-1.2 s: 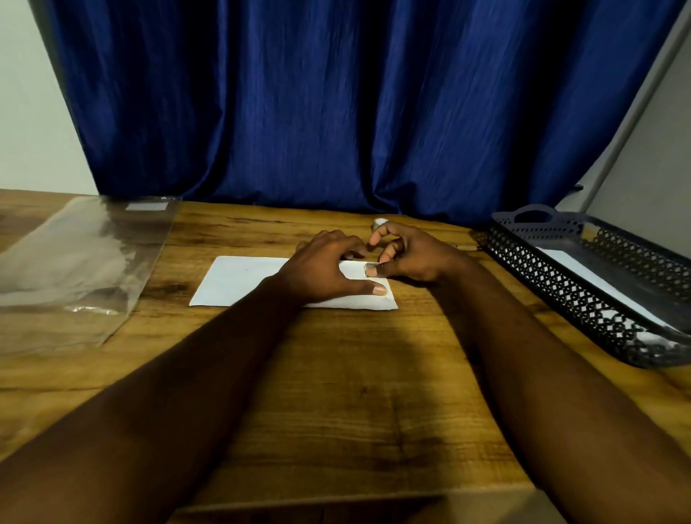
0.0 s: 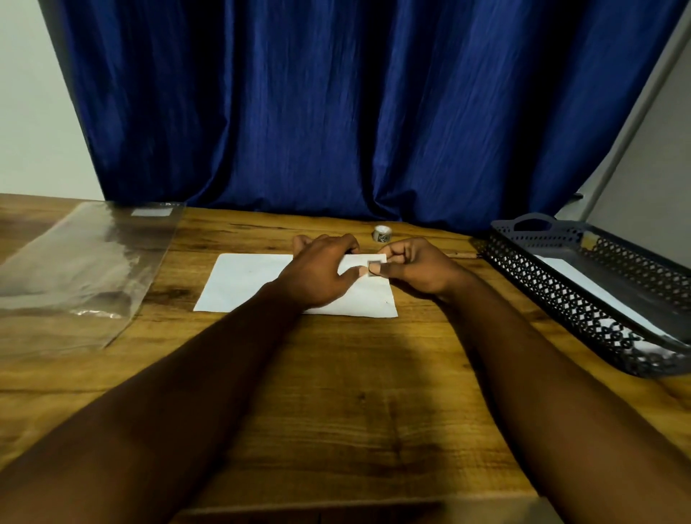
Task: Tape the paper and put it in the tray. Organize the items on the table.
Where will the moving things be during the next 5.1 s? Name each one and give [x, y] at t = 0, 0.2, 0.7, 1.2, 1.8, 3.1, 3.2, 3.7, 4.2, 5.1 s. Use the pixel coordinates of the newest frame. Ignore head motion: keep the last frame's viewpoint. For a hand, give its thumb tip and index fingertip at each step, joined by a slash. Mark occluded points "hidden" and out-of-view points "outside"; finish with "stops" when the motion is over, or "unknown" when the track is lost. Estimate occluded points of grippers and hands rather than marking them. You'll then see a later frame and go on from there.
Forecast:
white envelope with a stamp: [295, 284] [292, 279] [280, 251] [312, 221] [311, 215] [647, 222] [643, 252] [588, 295] [612, 292] [612, 292]
small roll of tape: [382, 233] [382, 233] [382, 233] [382, 233] [382, 233] [382, 233] [382, 233] [382, 233] [397, 236] [425, 241]
wooden pencil: [458, 255] [458, 255] [458, 255] [458, 255] [458, 255] [458, 255] [458, 255] [458, 255] [458, 255] [441, 257]
left hand: [366, 263]/[360, 254] [359, 245]/[359, 247] [350, 219]/[348, 226] [347, 220]/[317, 183] [308, 229]/[295, 222] [507, 234]/[504, 263] [531, 244]/[517, 275] [547, 256]/[529, 273] [434, 231]/[425, 239] [426, 247]/[422, 236]
right hand: [373, 272]/[373, 269] [371, 261]/[368, 255] [362, 246]/[372, 207] [383, 226]/[381, 216] [387, 232]/[378, 225] [672, 214]/[651, 213] [668, 239]/[660, 242] [614, 297]/[620, 279] [483, 239]/[472, 234] [446, 258]/[433, 252]

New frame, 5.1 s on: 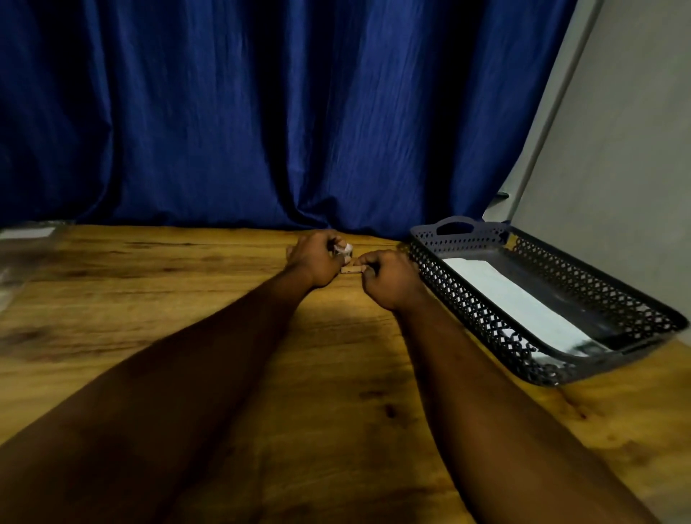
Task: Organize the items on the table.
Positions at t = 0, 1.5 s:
small roll of tape: [343, 252] [323, 262]
left hand: [348, 257]/[343, 246] [95, 315]/[46, 307]
right hand: [367, 268]/[355, 263] [175, 310]/[183, 298]

